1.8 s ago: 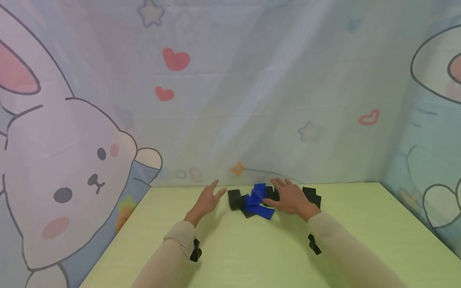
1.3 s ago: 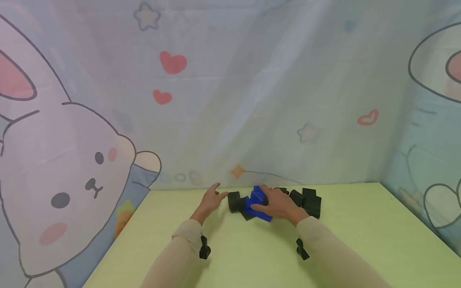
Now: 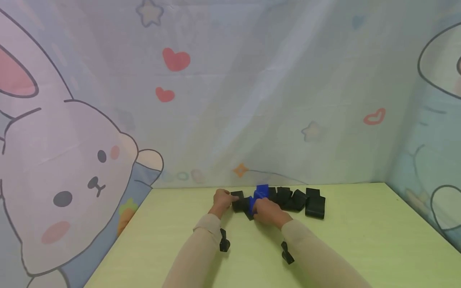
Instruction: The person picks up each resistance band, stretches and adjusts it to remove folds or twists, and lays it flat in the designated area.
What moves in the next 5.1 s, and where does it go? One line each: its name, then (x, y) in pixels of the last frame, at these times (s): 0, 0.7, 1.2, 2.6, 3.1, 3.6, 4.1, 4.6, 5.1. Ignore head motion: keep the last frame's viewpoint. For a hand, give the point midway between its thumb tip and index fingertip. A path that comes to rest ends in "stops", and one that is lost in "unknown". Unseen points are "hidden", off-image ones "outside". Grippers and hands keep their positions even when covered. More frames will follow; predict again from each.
black resistance band: (242, 204) (243, 205) (244, 206) (244, 207) (242, 205) (241, 197) (242, 194) (236, 201) (231, 209)
left hand: (232, 192) (233, 193) (232, 194) (236, 195) (234, 190) (231, 182) (226, 176) stops
right hand: (253, 213) (254, 207) (258, 207) (254, 207) (252, 209) (249, 201) (245, 208) (240, 217) (232, 231)

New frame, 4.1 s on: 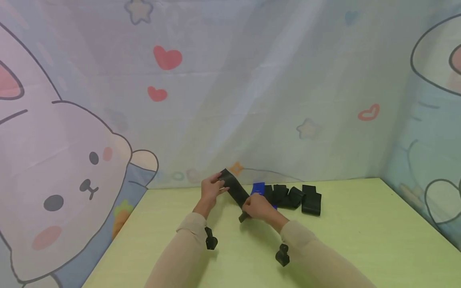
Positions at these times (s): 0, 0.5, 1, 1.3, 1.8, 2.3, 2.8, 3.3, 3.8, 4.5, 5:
black resistance band: (238, 193) (232, 200) (228, 209) (226, 215) (228, 223) (229, 226) (230, 226) (230, 229) stops
left hand: (222, 175) (221, 172) (219, 174) (222, 178) (223, 183) (226, 187) (226, 191) (229, 195) stops
right hand: (242, 207) (236, 217) (228, 231) (226, 239) (228, 244) (229, 248) (229, 247) (230, 249) (230, 252) (230, 254) (229, 256)

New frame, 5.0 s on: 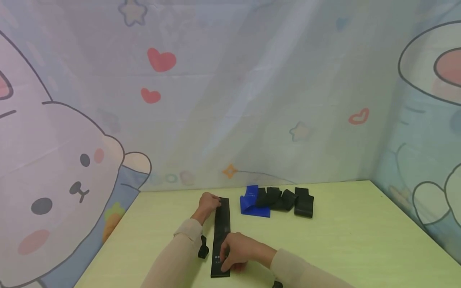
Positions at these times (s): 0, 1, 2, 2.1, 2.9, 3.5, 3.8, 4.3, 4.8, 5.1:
left hand: (220, 198) (221, 196) (221, 195) (221, 195) (224, 194) (229, 191) (232, 188) (237, 184) (243, 187) (245, 189)
right hand: (221, 259) (222, 260) (222, 260) (222, 259) (222, 254) (234, 231) (248, 220) (263, 215) (265, 215) (268, 215)

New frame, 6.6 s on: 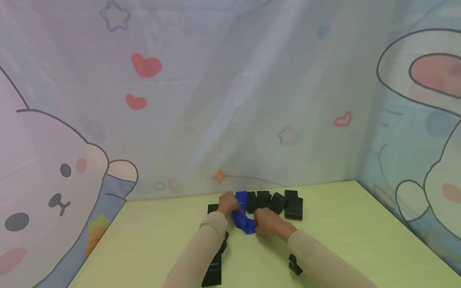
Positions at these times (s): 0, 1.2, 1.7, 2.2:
left hand: (237, 203) (237, 206) (237, 205) (232, 189)

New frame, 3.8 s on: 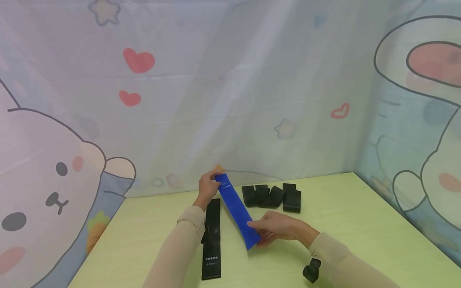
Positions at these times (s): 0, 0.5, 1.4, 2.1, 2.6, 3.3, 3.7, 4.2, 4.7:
blue resistance band: (237, 209) (234, 209) (233, 218) (232, 225) (229, 229) stops
left hand: (220, 177) (216, 177) (220, 181) (224, 189) (223, 194) stops
right hand: (249, 227) (249, 225) (244, 241) (236, 248) (232, 252) (233, 256) stops

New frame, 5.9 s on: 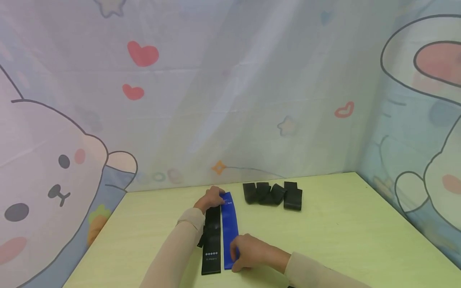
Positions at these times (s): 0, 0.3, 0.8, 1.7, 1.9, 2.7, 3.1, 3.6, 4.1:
right hand: (233, 259) (234, 261) (233, 262) (233, 263) (233, 263) (233, 262) (234, 262) (234, 262) (237, 247)

